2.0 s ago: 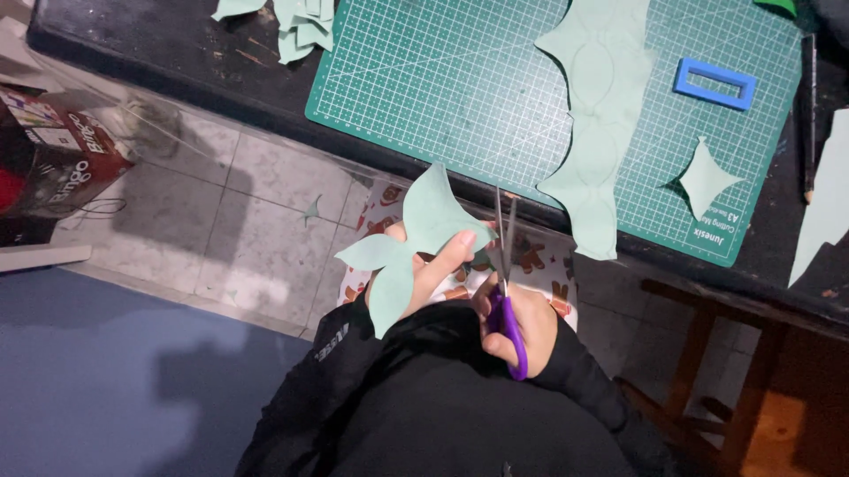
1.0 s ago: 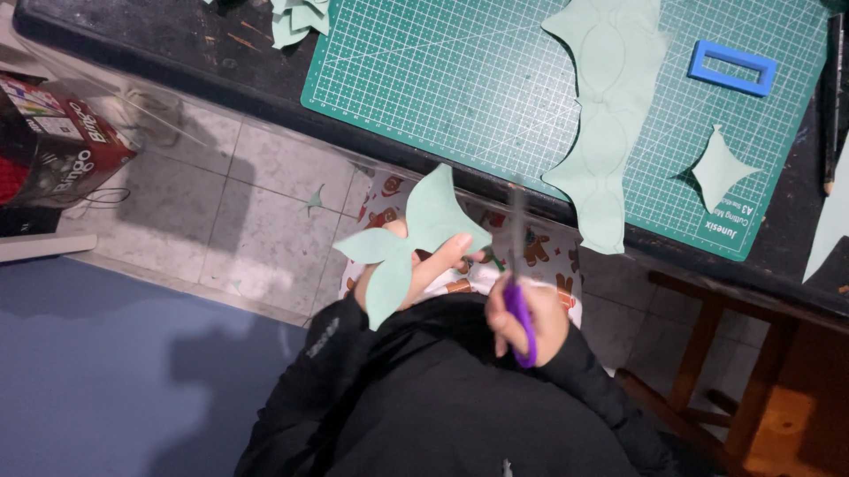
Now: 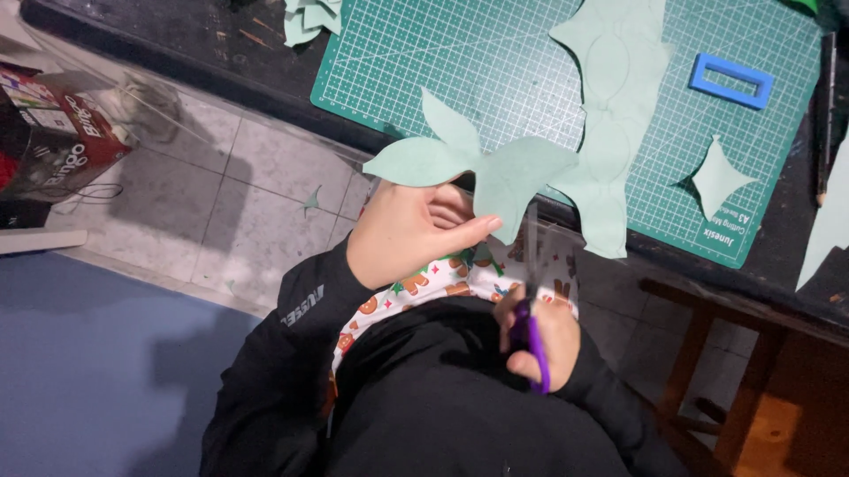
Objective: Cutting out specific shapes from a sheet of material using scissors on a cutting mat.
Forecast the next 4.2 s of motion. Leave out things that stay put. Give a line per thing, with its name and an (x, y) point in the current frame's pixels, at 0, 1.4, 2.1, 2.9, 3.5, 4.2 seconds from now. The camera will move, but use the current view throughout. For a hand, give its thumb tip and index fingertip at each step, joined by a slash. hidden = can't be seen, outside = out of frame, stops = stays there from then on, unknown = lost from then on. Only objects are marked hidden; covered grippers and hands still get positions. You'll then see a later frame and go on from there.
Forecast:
purple-handled scissors: (531, 305) (533, 293) (538, 287) (541, 286) (547, 276) (550, 275)
mint green leaf-shaped bow cutout: (475, 163) (502, 167) (512, 172) (514, 176) stops
left hand: (493, 227)/(495, 165) (516, 239)/(524, 154) (527, 241)/(541, 149) (528, 241)/(554, 148) (536, 234)/(567, 131) (533, 232)/(565, 108)
right hand: (516, 359)/(516, 325) (512, 347)/(515, 321) (513, 344)/(511, 313) (522, 345)/(516, 314) (527, 340)/(518, 301) (534, 337)/(536, 315)

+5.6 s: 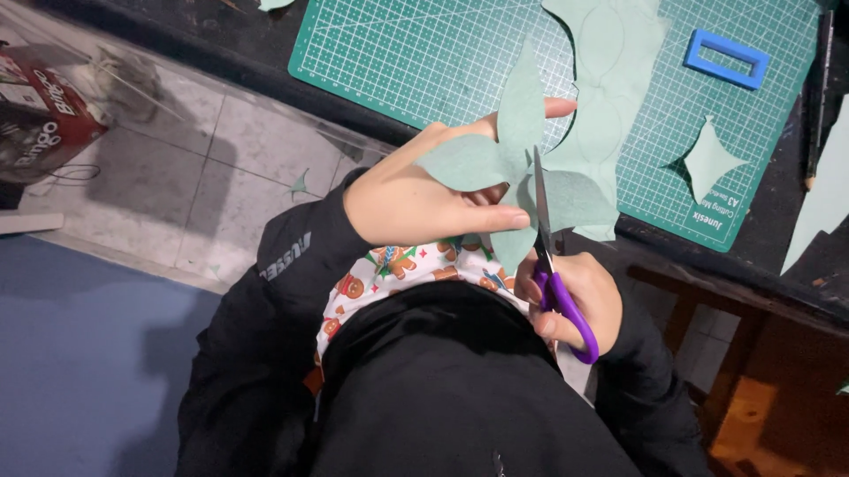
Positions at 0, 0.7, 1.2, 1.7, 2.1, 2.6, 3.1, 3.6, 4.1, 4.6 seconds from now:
purple-handled scissors: (548, 265) (545, 262) (544, 259) (558, 297) (615, 234) (631, 225) (590, 251) (545, 241) (528, 299) (529, 244)
mint green leaf-shaped bow cutout: (517, 176) (525, 180) (524, 177) (483, 156) (485, 199) (495, 244) (514, 222) (502, 218) (497, 221) (514, 233)
left hand: (523, 221)/(564, 99) (528, 229)/(572, 112) (521, 228)/(572, 116) (503, 210)/(533, 113) (526, 215)/(532, 184) (409, 158)/(492, 196) (503, 215)/(505, 212) (510, 211)/(503, 217) (508, 199)/(505, 189) (524, 218)/(504, 222)
right hand: (539, 326)/(542, 303) (539, 326)/(537, 298) (532, 326)/(545, 301) (554, 364)/(553, 317) (531, 252)/(548, 224) (561, 255)/(559, 249) (526, 250)/(543, 237) (502, 255)/(510, 231) (494, 343)/(510, 307) (497, 315)/(483, 263)

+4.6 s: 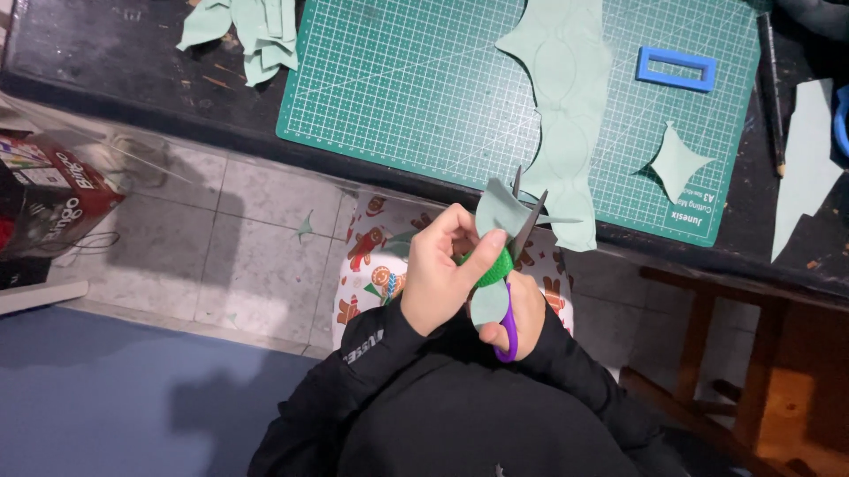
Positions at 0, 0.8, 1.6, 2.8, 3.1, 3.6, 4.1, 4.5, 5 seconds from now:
purple-handled scissors: (511, 262) (518, 262) (513, 265) (513, 268) (515, 271) (518, 272) (523, 277) stops
mint green leaf-shaped bow cutout: (494, 254) (496, 256) (491, 260) (488, 258) (487, 259) (488, 267) (483, 270) (481, 275) (482, 280)
left hand: (500, 239)/(483, 245) (504, 243)/(485, 252) (503, 229)/(501, 235) (495, 217)/(493, 226) (495, 219)/(491, 231) (498, 229)/(490, 242) (499, 234)/(498, 245) (501, 239)/(494, 247) (503, 246)/(495, 255)
right hand: (486, 334)/(471, 284) (490, 332)/(480, 288) (498, 331)/(470, 275) (510, 331)/(480, 302) (512, 331)/(501, 313) (521, 336)/(496, 313) (525, 340)/(523, 319) (534, 339)/(521, 317) (534, 341)/(520, 318)

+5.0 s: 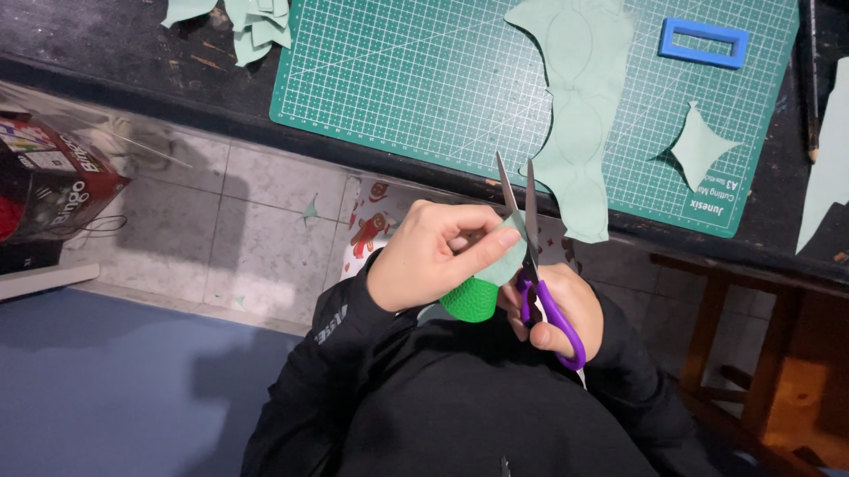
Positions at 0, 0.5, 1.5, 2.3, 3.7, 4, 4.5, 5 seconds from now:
purple-handled scissors: (533, 268) (525, 268) (636, 232) (717, 288) outside stops
mint green leaf-shaped bow cutout: (486, 278) (488, 277) (513, 247) hidden outside stops
mint green diamond-shaped scrap: (698, 146) (698, 146) (698, 146) (698, 146) (629, 166) (598, 144) (586, 162) (605, 160)
blue rectangular template: (703, 42) (703, 42) (703, 42) (703, 42) (703, 42) (703, 42) (706, 83) (597, 163)
long mint green strip with traced outlines: (585, 87) (585, 87) (585, 87) (585, 87) (468, 58) (480, 53) stops
left hand: (509, 239)/(501, 248) (513, 237)/(506, 247) (506, 258)/(502, 228) outside (486, 283)/(510, 158) (504, 322)/(535, 188) (588, 284)/(584, 193) (576, 280)/(568, 198)
right hand: (539, 342)/(526, 313) (509, 329)/(511, 309) (545, 236)/(587, 242) (626, 281)/(653, 281) (631, 181)/(631, 157) (674, 109)/(698, 57) (698, 114)/(732, 85) (595, 194)/(633, 176)

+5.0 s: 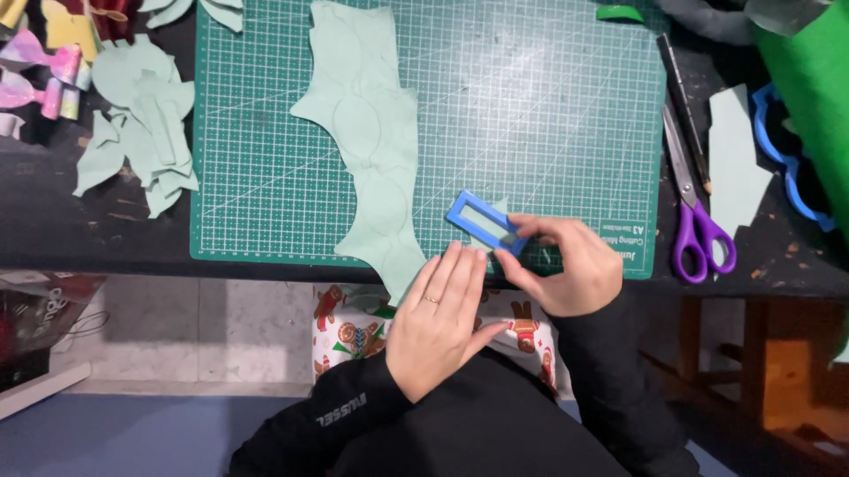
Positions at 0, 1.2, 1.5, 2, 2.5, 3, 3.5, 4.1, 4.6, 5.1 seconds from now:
blue rectangular template: (487, 224) (482, 230) (486, 231) (483, 224) (482, 231) (480, 230) (470, 236) (469, 235) (484, 237) (485, 236)
black pencil: (686, 114) (686, 114) (686, 114) (686, 114) (657, 196) (631, 270) (564, 275) (565, 257) (599, 264) (623, 176)
left hand: (506, 325)/(476, 254) (466, 246)/(463, 189) (479, 253)/(483, 217) (481, 250)/(483, 220) (480, 251)/(483, 225) (477, 252)/(480, 226) (475, 255)/(480, 232) (472, 254)/(482, 232) (482, 258)/(482, 229) (480, 256)/(482, 229)
right hand: (501, 244)/(527, 225) (496, 247)/(538, 234) (499, 247)/(540, 236) (615, 167)/(641, 132) (715, 121)/(740, 119) (549, 235)/(577, 253) (488, 236)/(517, 247) (488, 235)/(511, 237) (526, 245)/(554, 239) (595, 175)/(621, 149)

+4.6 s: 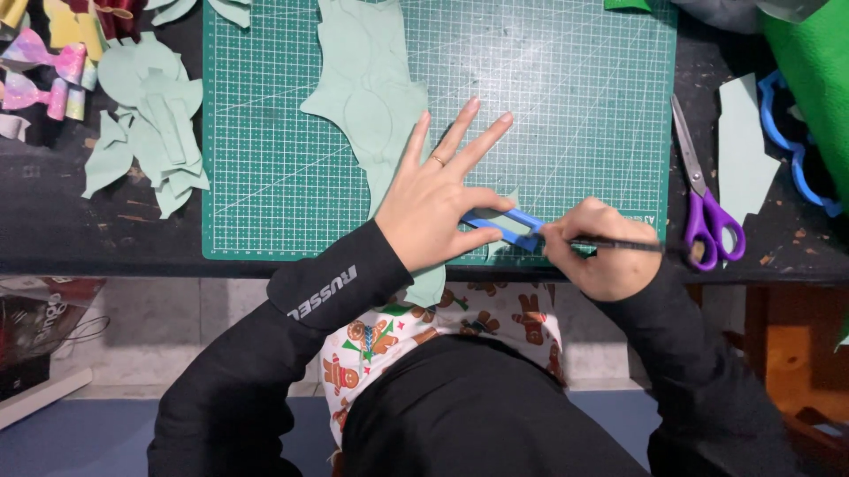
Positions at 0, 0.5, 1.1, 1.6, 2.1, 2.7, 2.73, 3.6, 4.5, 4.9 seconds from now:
purple-handled scissors: (698, 189) (698, 189) (698, 189) (702, 200) (696, 269) (588, 280) (579, 284) (551, 300) (479, 368) (475, 366)
mint green diamond-shaped scrap: (505, 224) (505, 224) (505, 224) (507, 225) (471, 339) (432, 367) (432, 364) (471, 326) (449, 313) (445, 319)
blue rectangular template: (503, 223) (505, 221) (555, 105) (569, 92) stops
black pencil: (617, 244) (640, 166) (675, 133) stops
left hand: (500, 244)/(500, 216) (498, 241)/(501, 215) (554, 117)/(555, 84) (481, 226)/(505, 187) (455, 286)/(428, 272) (425, 348)/(422, 338) (426, 347)/(422, 336) (468, 322)/(466, 313) stops
right hand: (543, 231)/(572, 224) (611, 167)/(637, 142) (711, 241)/(722, 227) (696, 247)/(727, 209) (689, 316)/(717, 275) (555, 288)/(565, 275) (552, 299)/(560, 285) (498, 306)/(529, 296) (471, 418)/(478, 371) (464, 416)/(477, 370)

